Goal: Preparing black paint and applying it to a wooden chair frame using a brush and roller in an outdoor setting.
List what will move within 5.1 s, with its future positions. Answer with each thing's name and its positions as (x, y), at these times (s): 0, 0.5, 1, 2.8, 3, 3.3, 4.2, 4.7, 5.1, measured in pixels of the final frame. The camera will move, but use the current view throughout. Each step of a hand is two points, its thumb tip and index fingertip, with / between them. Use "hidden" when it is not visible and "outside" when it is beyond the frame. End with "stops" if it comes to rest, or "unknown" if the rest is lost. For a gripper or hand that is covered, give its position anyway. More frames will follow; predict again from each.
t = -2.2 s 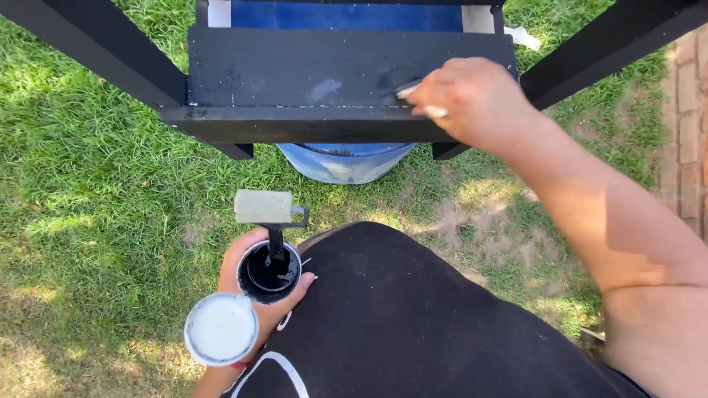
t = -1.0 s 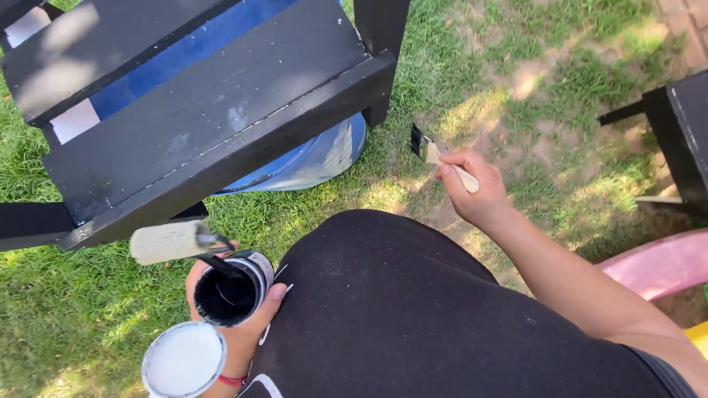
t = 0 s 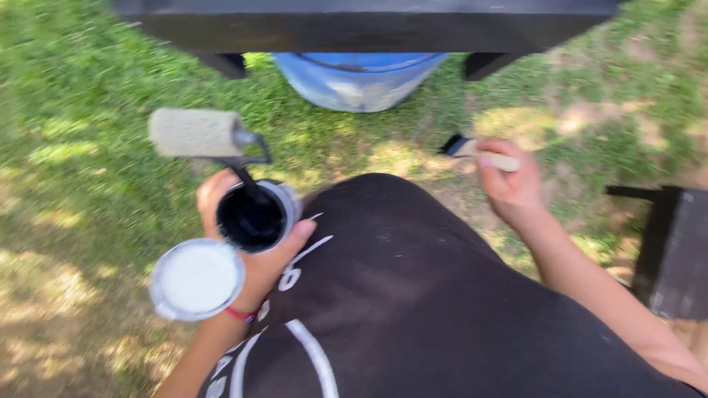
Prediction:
black paint jar with hinged white lid: (257, 216) (152, 265) (89, 282) (141, 275) (124, 286) (143, 279) (112, 279) (132, 263) (127, 250)
small paint roller with black handle: (210, 142) (201, 200) (162, 308) (152, 202) (145, 230) (172, 230) (157, 253) (177, 224) (173, 200)
paintbrush with pale wooden handle: (476, 151) (346, 194) (61, 305) hidden (403, 328) (255, 321) (69, 351) (124, 324) (178, 262)
left hand: (304, 224)/(231, 179) (184, 274)/(139, 227) (108, 293)/(61, 243) (174, 308)/(123, 241) (152, 314)/(113, 250) (171, 303)/(122, 244) (128, 305)/(98, 236) (163, 280)/(104, 227) (171, 269)/(100, 221)
right hand: (480, 160)/(475, 149) (340, 190)/(314, 188) (61, 363)/(68, 315) unknown

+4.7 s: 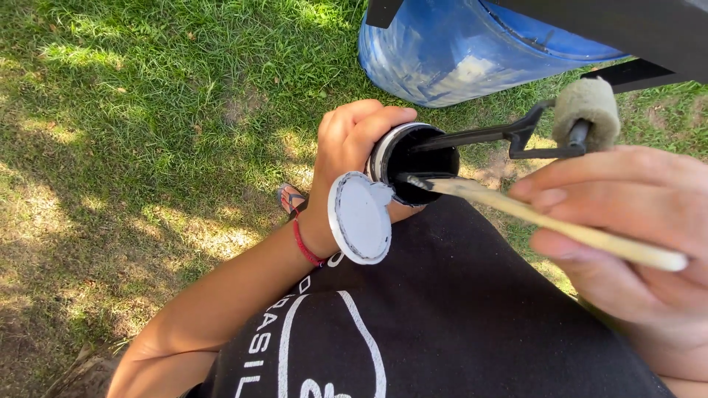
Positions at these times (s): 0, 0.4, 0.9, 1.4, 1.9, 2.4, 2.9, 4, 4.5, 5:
black paint jar with hinged white lid: (414, 164) (405, 149) (407, 130) (397, 116) (326, 86) (237, 112) (308, 95) (285, 85) (275, 82) (269, 82)
small paint roller with black handle: (564, 123) (559, 98) (547, 59) (540, 36) outside (198, 10) outside outside outside outside
paintbrush with pale wooden handle: (520, 210) (550, 163) (572, 132) (562, 139) (576, 119) (425, 64) (413, 36) (416, 7) (424, 43) (402, 41)
left hand: (436, 189)/(410, 116) (438, 182)/(406, 108) (434, 164)/(407, 99) (434, 155)/(398, 86) (381, 123)/(333, 55) (281, 131)/(220, 72) (333, 118)/(284, 52) (313, 106)/(256, 46) (306, 104)/(244, 42) (298, 104)/(239, 42)
right hand: (540, 234)/(545, 206) (689, 162)/(670, 142) (691, 125)/(684, 122) (614, 200)/(650, 194) (606, 153)/(624, 137) (439, 78)/(438, 78) (419, 60)/(422, 56) (428, 22)/(426, 21) (441, 50)/(426, 58) (416, 48)/(412, 45)

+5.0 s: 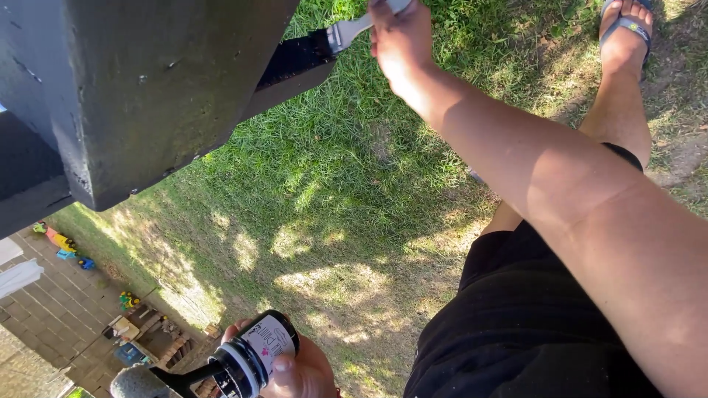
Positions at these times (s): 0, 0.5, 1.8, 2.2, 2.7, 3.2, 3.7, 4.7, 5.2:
small paint roller with black handle: (149, 384) (146, 383) (154, 392) (153, 393) (153, 391) (163, 386) (162, 392) (169, 391) (175, 389)
paintbrush with pale wooden handle: (352, 30) (348, 40) (326, 38) (306, 80) (318, 55) (310, 53) (319, 54) (344, 34) (354, 31)
right hand: (372, 3)/(365, 11) (357, 31)/(351, 32) (349, 8)/(345, 19) (331, 69)/(316, 61) (352, 48)/(337, 39) (329, 39)/(316, 42) (333, 49)/(323, 48) (369, 8)/(355, 14) (375, 2)/(365, 10)

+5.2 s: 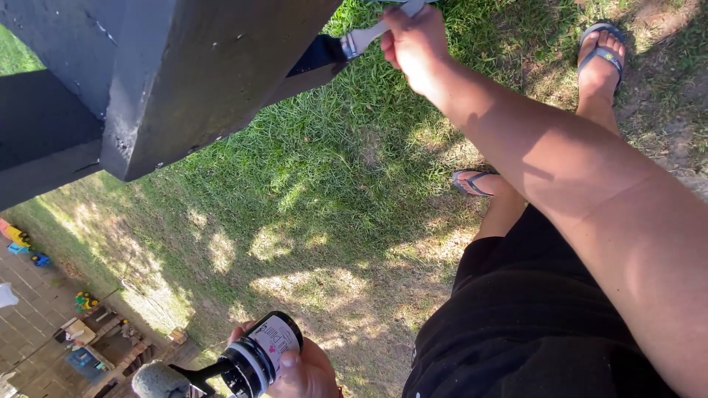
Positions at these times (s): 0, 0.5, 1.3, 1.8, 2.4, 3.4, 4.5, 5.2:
black paint jar with hinged white lid: (261, 353) (252, 361) (278, 396) outside outside outside outside (235, 388)
small paint roller with black handle: (169, 380) (165, 391) (260, 353) outside outside outside outside (212, 366)
paintbrush with pale wooden handle: (365, 38) (395, 35) (564, 73) (280, 174) (261, 158) (163, 216) (253, 142) (314, 167)
left hand: (284, 353)/(235, 335) (279, 361)/(228, 341) outside/(254, 364) outside outside outside outside (262, 386)/(219, 376)
right hand: (387, 13)/(377, 19) (412, 18)/(405, 21) (623, 102)/(609, 66) (323, 194)/(296, 162) (305, 191)/(287, 150) (240, 253)/(194, 206) (306, 184)/(266, 129) (336, 206)/(327, 162)

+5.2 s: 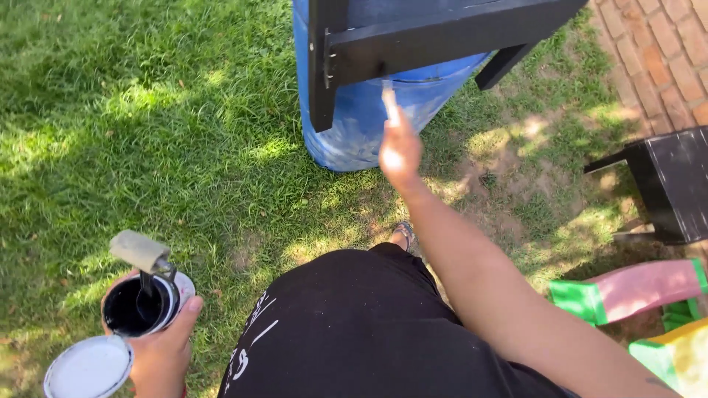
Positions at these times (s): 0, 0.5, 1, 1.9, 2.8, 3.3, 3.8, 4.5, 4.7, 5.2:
black paint jar with hinged white lid: (144, 304) (155, 281) (187, 255) (189, 268) (168, 285) (168, 285) (168, 287) (191, 256) (242, 224) (412, 140)
small paint roller with black handle: (142, 255) (141, 234) (181, 207) (177, 220) (152, 237) (152, 237) (153, 241) (167, 214) (240, 179) (423, 116)
paintbrush with pale wooden handle: (389, 99) (406, 74) (402, 60) (426, 80) (435, 94) (367, 102) (363, 98) (462, 99) (521, 125) (547, 102)
left hand: (197, 300)/(122, 286) (207, 279)/(152, 251) (239, 257)/(196, 234) (239, 264)/(180, 237) (222, 277)/(164, 262) (223, 280)/(159, 261) (222, 284)/(160, 259) (237, 266)/(186, 226) (282, 232)/(237, 193) (437, 159)/(408, 114)
right hand: (390, 118)/(385, 108) (412, 104)/(410, 86) (416, 78)/(408, 71) (439, 87)/(432, 81) (437, 110)/(428, 110) (380, 120)/(373, 113) (364, 119)/(363, 109) (463, 123)/(458, 123) (517, 146)/(511, 140) (548, 116)/(543, 120)

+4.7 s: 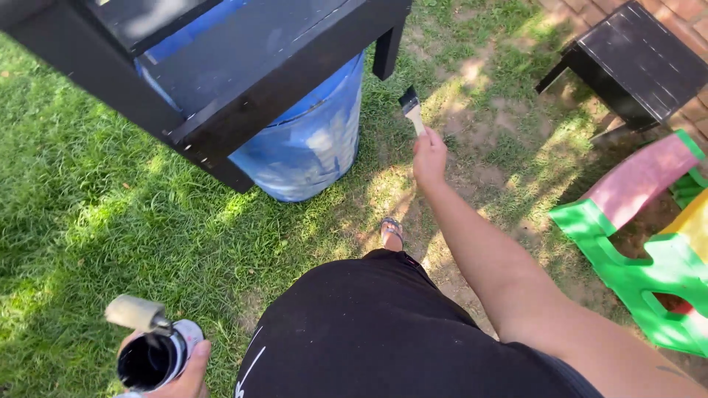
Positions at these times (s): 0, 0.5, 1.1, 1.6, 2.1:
black paint jar with hinged white lid: (158, 357) (278, 209) (340, 129) (343, 108) (340, 110)
small paint roller with black handle: (138, 316) (284, 177) (342, 107) (340, 86) (335, 88)
paintbrush with pale wooden handle: (415, 114) (430, 81) outside (430, 14) (426, 3)
left hand: (206, 341)/(141, 330) (316, 211)/(267, 183) (371, 129)/(324, 111) (372, 108)/(326, 92) (369, 110)/(324, 95)
right hand: (420, 136)/(413, 131) (435, 94)/(434, 100) outside (439, 20)/(451, 29) (432, 6)/(438, 19)

